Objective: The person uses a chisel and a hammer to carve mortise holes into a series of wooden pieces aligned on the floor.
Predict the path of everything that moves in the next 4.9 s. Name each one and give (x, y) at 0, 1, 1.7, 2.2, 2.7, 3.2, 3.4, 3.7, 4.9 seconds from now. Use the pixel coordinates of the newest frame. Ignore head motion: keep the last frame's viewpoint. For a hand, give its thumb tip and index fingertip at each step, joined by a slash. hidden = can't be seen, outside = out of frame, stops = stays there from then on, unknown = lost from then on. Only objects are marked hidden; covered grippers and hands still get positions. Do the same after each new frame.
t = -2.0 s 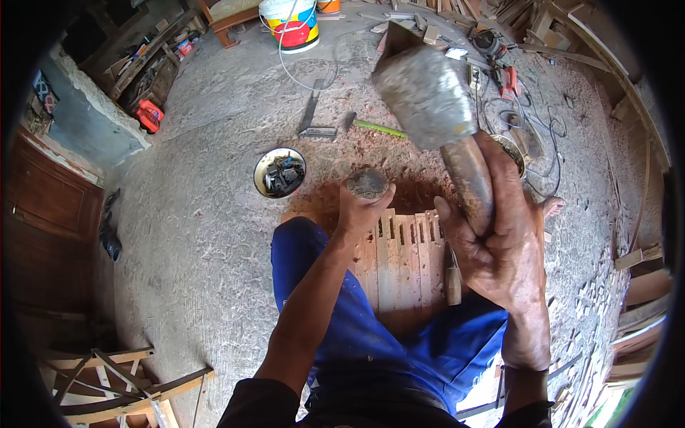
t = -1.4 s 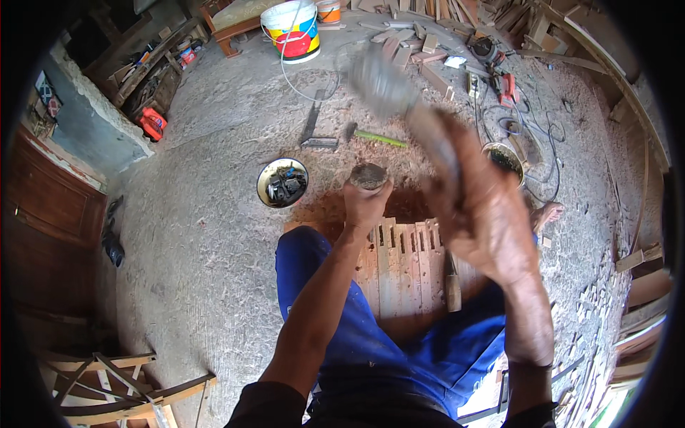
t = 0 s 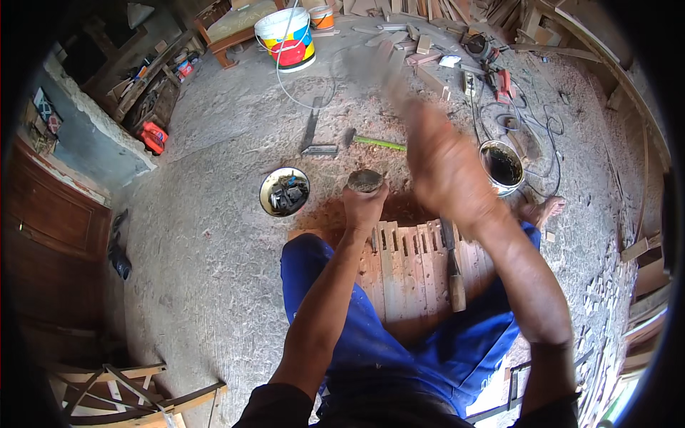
hatchet with wooden handle: (405, 98) (426, 184) (423, 316) (427, 228) (437, 276) (445, 272) (449, 270) (463, 232) (430, 280)
chisel with round, battered wooden handle: (366, 185) (372, 203) (317, 167) (365, 220) (371, 215) (380, 211) (366, 212) (366, 215) (381, 210)
left hand: (386, 185)/(382, 185) (393, 205)/(389, 208) (367, 168)/(353, 162) (388, 218)/(378, 217) (396, 213)/(388, 220) (398, 211)/(390, 213) (392, 214)/(386, 216) (396, 217)/(388, 213) (401, 216)/(393, 219)
right hand: (425, 164)/(414, 130) (443, 216)/(437, 191) (444, 312)/(435, 305) (425, 247)/(430, 240) (422, 293)/(428, 283) (426, 295)/(430, 280) (431, 298)/(437, 276) (449, 277)/(468, 219) (416, 304)/(424, 281)

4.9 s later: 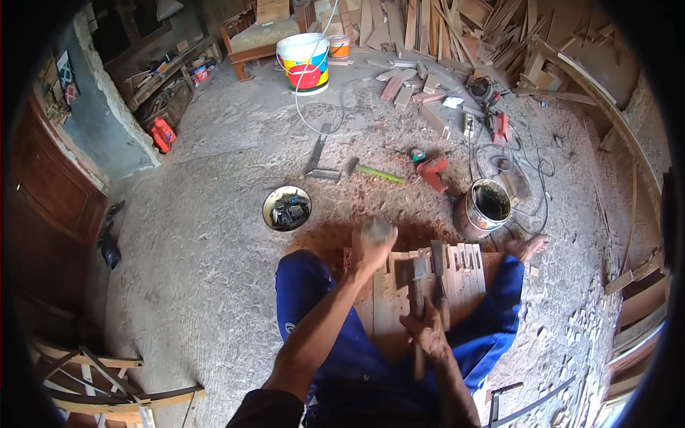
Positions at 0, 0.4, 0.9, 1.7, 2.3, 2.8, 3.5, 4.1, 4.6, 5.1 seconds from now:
hatchet with wooden handle: (417, 300) (416, 311) (420, 309) (420, 308) (420, 307) (432, 272) (391, 237) (408, 142) (401, 146) (387, 214)
chisel with round, battered wooden handle: (377, 232) (343, 225) (366, 198) (369, 210) (362, 215) (366, 218) (360, 229) (365, 209) (364, 199) (361, 234)
left hand: (395, 239)/(387, 241) (387, 220)/(375, 227) (389, 198)/(381, 200) (390, 211)/(383, 215) (386, 218)/(379, 220) (388, 218)/(381, 223) (386, 228)/(386, 216) (385, 212)/(380, 209) (380, 202)/(376, 201) (382, 207)/(377, 195)
right hand: (403, 321)/(411, 301) (411, 328)/(409, 315) (415, 325)/(411, 313) (415, 324)/(410, 313) (414, 323)/(411, 312) (415, 300)/(426, 274) (422, 262)/(413, 220) (422, 203)/(423, 162) (435, 205)/(419, 151) (427, 246)/(410, 202)

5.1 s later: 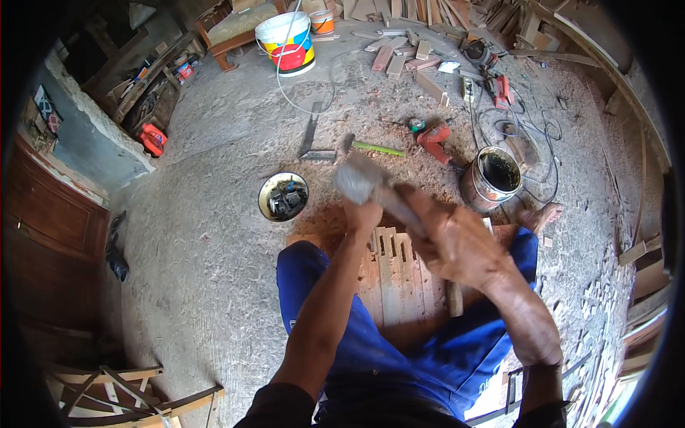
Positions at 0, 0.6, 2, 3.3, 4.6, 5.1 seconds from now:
hatchet with wooden handle: (390, 201) (394, 216) (440, 36) (421, 295) (433, 298) (431, 297)
chisel with round, battered wooden handle: (367, 219) hidden (376, 188) (360, 219) (375, 209) (370, 212)
left hand: (387, 190)/(381, 177) (388, 192)/(383, 188) (385, 181)/(384, 183) (372, 182)/(370, 190) (385, 177)/(381, 182) (378, 178)/(375, 181)
right hand: (436, 233)/(415, 187) (431, 247)/(413, 196) (427, 119)/(424, 79) (416, 314)/(425, 297) (422, 318)/(427, 304) (421, 317)/(425, 304)

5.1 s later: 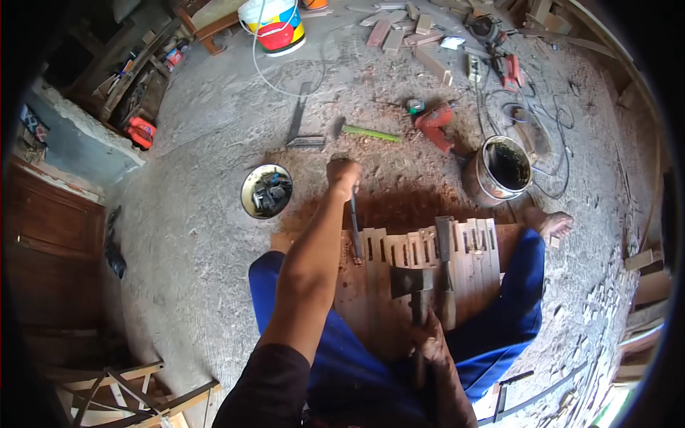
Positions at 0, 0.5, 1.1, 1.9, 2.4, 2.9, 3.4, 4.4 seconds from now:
hatchet with wooden handle: (418, 304) (420, 303) (414, 297) (417, 297) (462, 285) (389, 275) (388, 266) (422, 299)
chisel with round, battered wooden handle: (352, 203) (342, 195) (341, 229) (328, 221) (368, 239) (351, 240) (349, 252) (346, 206)
left hand: (360, 164)/(356, 168) (372, 158)/(364, 155) (379, 232)/(364, 240) (357, 215)/(350, 225) (395, 239)/(383, 239) (380, 241)/(373, 233) (372, 247)/(367, 244) (375, 199)/(365, 210)
right hand: (405, 326)/(411, 310) (406, 326)/(410, 308) (409, 320)/(410, 299) (407, 317)/(410, 300) (430, 319)/(454, 283) (402, 315)/(407, 259) (407, 298)/(404, 258) (413, 319)/(413, 300)

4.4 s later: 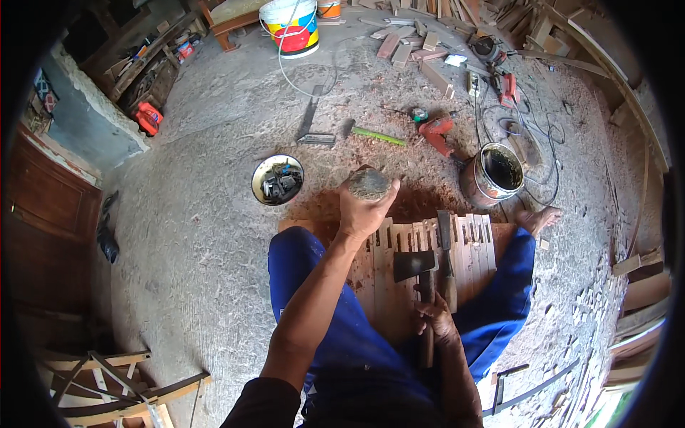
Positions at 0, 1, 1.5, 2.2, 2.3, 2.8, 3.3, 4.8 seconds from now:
hatchet with wooden handle: (426, 287) (426, 286) (439, 263) (449, 241) (447, 241) (423, 235) (400, 222) (560, 65)
chisel with round, battered wooden handle: (369, 186) (351, 187) (359, 191) (361, 191) (351, 194) (369, 205) hidden (363, 182)
left hand: (396, 181)/(386, 191) (379, 181)/(372, 187) (385, 189)/(378, 194) (387, 191)/(377, 195) (375, 188)/(369, 194) (395, 212)/(391, 201) (386, 194)/(378, 185) (384, 180)/(376, 181)
right hand: (418, 305)/(417, 289) (418, 305)/(417, 291) (420, 290)/(435, 260) (430, 277)/(448, 234) (432, 278)/(450, 235) (431, 272)/(443, 222) (432, 259)/(422, 206) (503, 129)/(548, 45)

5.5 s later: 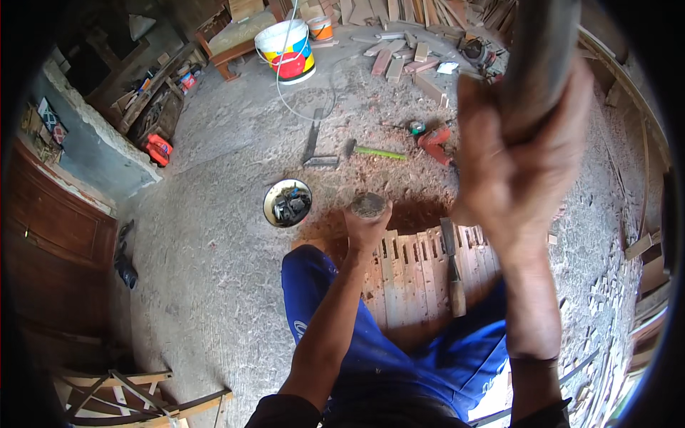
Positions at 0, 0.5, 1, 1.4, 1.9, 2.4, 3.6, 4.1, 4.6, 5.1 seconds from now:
hatchet with wooden handle: (541, 53) (439, 113) (406, 214) (403, 228) (403, 189) (424, 282) (428, 293) stops
chisel with round, battered wooden handle: (368, 208) (357, 196) (361, 214) (368, 229) (368, 217) (357, 214) (353, 171) (351, 193) (364, 201) (363, 200)
left hand: (389, 202)/(381, 202) (376, 197)/(369, 192) (385, 205)/(379, 202) (388, 222)/(378, 211) (379, 198)/(376, 206) (360, 184)/(359, 188) (379, 160)/(373, 169) (374, 178)/(364, 185) (390, 197)/(382, 201) (388, 196)/(380, 203)
right hand: (459, 108)/(488, 45) (448, 197)/(452, 113) (440, 261)/(424, 207) (429, 248)/(418, 213) (421, 217)/(417, 181) (414, 308)/(425, 286) (420, 314)/(421, 298) stops

